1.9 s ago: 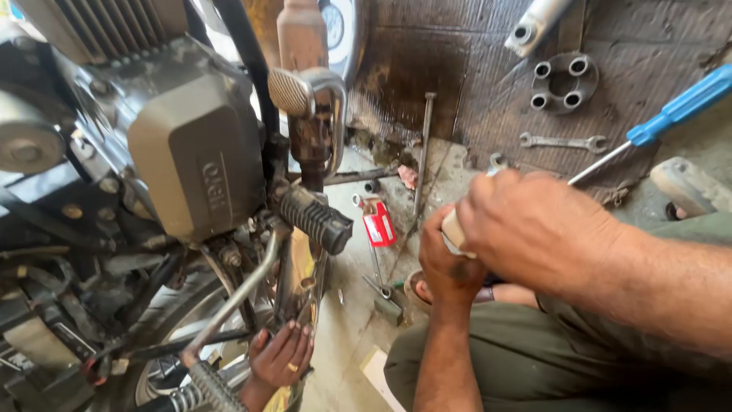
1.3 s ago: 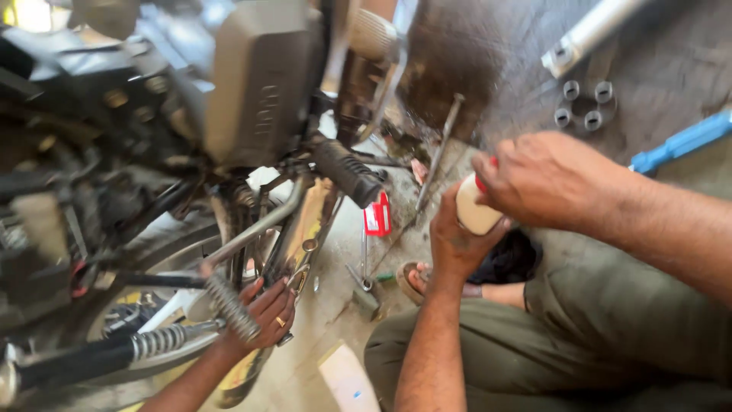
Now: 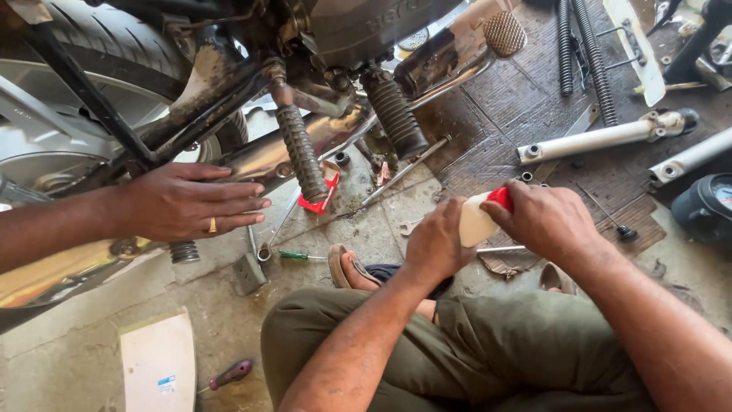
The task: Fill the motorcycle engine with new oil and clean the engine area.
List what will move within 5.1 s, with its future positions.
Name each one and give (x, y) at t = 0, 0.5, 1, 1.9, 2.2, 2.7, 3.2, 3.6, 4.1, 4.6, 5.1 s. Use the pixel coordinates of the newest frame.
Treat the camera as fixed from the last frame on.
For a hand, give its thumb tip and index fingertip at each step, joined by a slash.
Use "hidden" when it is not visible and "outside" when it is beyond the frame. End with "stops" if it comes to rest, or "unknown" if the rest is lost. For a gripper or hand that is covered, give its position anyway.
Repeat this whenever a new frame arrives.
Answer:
white engine oil bottle: (476, 222) (484, 225) (467, 224) (461, 227) (453, 226) (482, 227) (465, 225) (461, 232) (456, 241) (470, 242) (469, 236)
red bottle cap: (499, 200) (502, 192) (488, 220) (485, 225) (475, 227) (481, 220) (487, 213) (484, 231) (527, 217) (491, 245) (491, 245)
oil dipstick with black knob: (610, 217) (610, 217) (610, 217) (610, 217) (610, 217) (610, 217) (610, 217) (610, 217) (604, 208) (599, 200) (570, 154)
left hand: (474, 241)/(463, 202) (492, 238)/(469, 204) (467, 244)/(473, 204) (456, 258)/(474, 214) (460, 244)/(466, 209) (493, 252)/(473, 208) (482, 258)/(475, 219) (470, 259)/(467, 216) (445, 265)/(463, 220) (480, 267)/(487, 229) (481, 255)/(476, 219)
right hand: (490, 205)/(517, 201) (488, 185)/(520, 193) (481, 205)/(492, 202) (475, 225)/(506, 217) (461, 245)/(475, 222) (495, 189)/(520, 207) (474, 220)/(494, 214) (480, 229)/(509, 223) (518, 216)/(526, 207) (609, 210)/(616, 207) (606, 167)/(601, 158)

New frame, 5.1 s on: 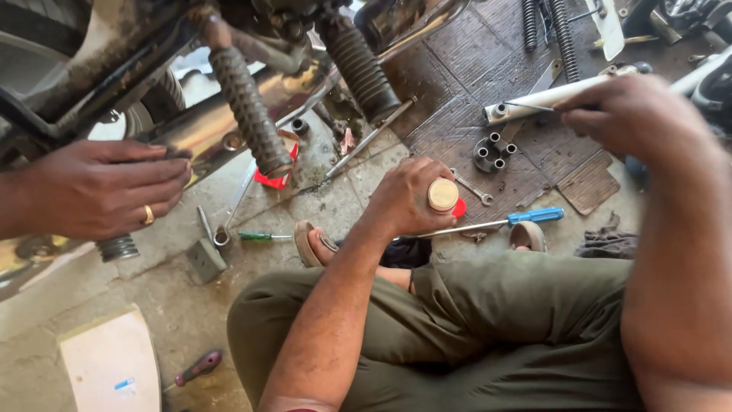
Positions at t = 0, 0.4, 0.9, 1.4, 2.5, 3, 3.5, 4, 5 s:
oil dipstick with black knob: (540, 108) (495, 199) (477, 193) (472, 188) (543, 154) (564, 120) (644, 137) stops
round foil bottle seal: (443, 193) (445, 193) (445, 191) (443, 189) (445, 183) (449, 190) hidden hidden (381, 135)
left hand: (453, 218)/(447, 181) (449, 227)/(449, 181) (446, 223)/(450, 180) (447, 225)/(450, 175) (452, 218)/(450, 175) (449, 197)/(453, 181) (458, 194)/(457, 181) (443, 171)/(438, 174) (407, 149)/(395, 160)
right hand: (572, 121)/(566, 112) (529, 205)/(534, 197) (506, 194)/(497, 192) (485, 196)/(486, 191) (529, 164)/(528, 169) (549, 138)/(572, 125) (435, 224)/(430, 176) (434, 216)/(440, 181) (453, 231)/(436, 176)

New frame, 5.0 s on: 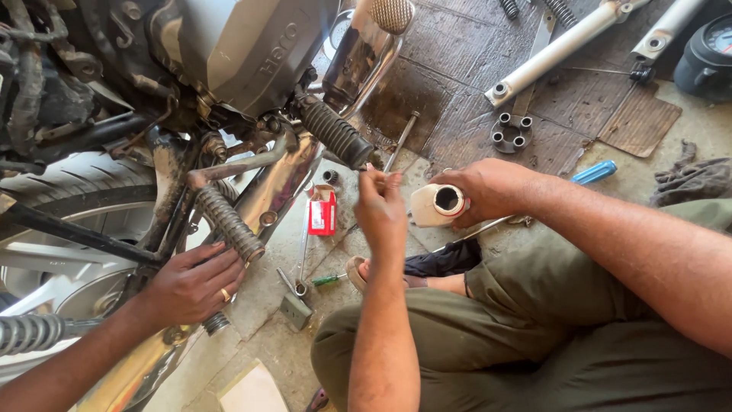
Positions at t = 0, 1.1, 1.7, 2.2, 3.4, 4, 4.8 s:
white engine oil bottle: (437, 205) (431, 205) (411, 198) (435, 184) outside outside outside
left hand: (394, 171)/(388, 184) (444, 233)/(419, 177) (429, 182)/(394, 173) (431, 171)/(389, 172) (473, 178)/(441, 151) stops
right hand: (460, 231)/(430, 185) (450, 233)/(430, 181) (422, 251)/(415, 169) (429, 207)/(444, 151) outside outside outside

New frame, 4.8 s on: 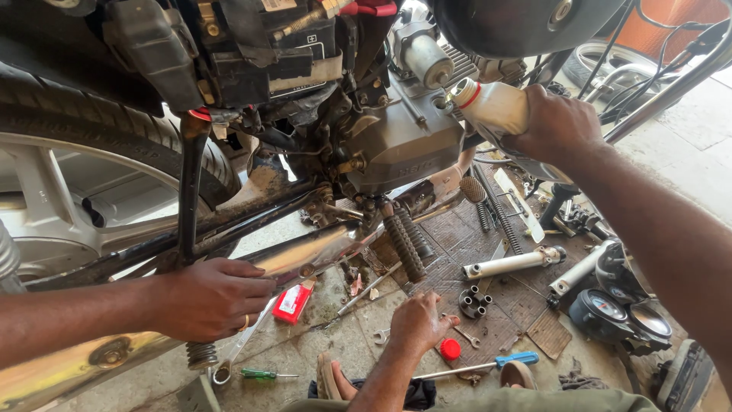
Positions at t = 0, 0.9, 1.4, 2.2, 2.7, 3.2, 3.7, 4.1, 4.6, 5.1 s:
white engine oil bottle: (506, 118) (503, 112) (505, 110) (505, 106) (506, 103) (509, 101) (510, 97) stops
right hand: (501, 146)/(530, 104) (500, 141)/(526, 96) (504, 141)/(528, 93) (508, 136)/(531, 90) (510, 133)/(534, 87) (520, 128)/(538, 81) (522, 126)/(538, 73) stops

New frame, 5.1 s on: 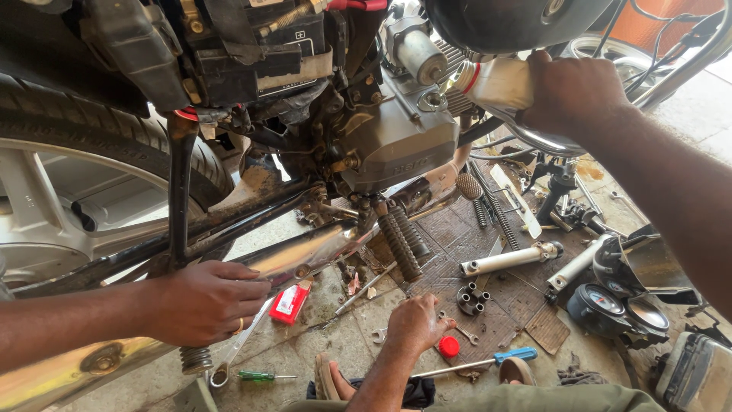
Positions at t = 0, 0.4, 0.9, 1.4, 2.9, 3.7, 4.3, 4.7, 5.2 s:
white engine oil bottle: (512, 92) (513, 95) (510, 96) (510, 97) (547, 165) (580, 249) (581, 249) (583, 252) (580, 255)
left hand: (458, 326)/(432, 303) (269, 286)/(258, 256) (269, 286)/(255, 249) (270, 286)/(251, 244) (263, 278)/(229, 210) (220, 269)/(184, 188) (420, 153)/(394, 87) (445, 151)/(396, 79) (436, 167)/(410, 81)
right hand: (523, 122)/(542, 65) (523, 124)/(541, 70) (519, 123)/(541, 69) (517, 121)/(545, 69) (543, 182)/(583, 149) (571, 260)/(598, 236) (577, 258)/(602, 230) (581, 261)/(602, 238) (576, 265)/(599, 241)

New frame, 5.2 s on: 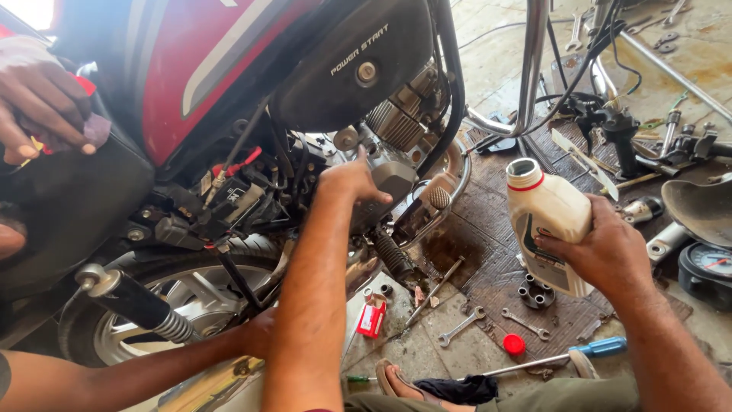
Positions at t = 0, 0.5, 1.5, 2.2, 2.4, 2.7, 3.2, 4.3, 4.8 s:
white engine oil bottle: (550, 229) (552, 229) (550, 236) (435, 176) (408, 159) (391, 159) (379, 164) (385, 154) (385, 149)
left hand: (389, 202)/(354, 143) (388, 212)/(376, 151) (442, 269)/(397, 239) (494, 346)/(478, 334) (503, 340)/(485, 326) (501, 336)/(485, 324) (501, 339)/(482, 329) stops
right hand: (538, 244)/(578, 204) (540, 243)/(582, 202) (538, 249)/(576, 212) (431, 194)/(447, 144) (408, 180)/(415, 133) (398, 180)/(395, 135) (390, 182)/(381, 143) (405, 172)/(388, 135) (407, 167)/(391, 131)

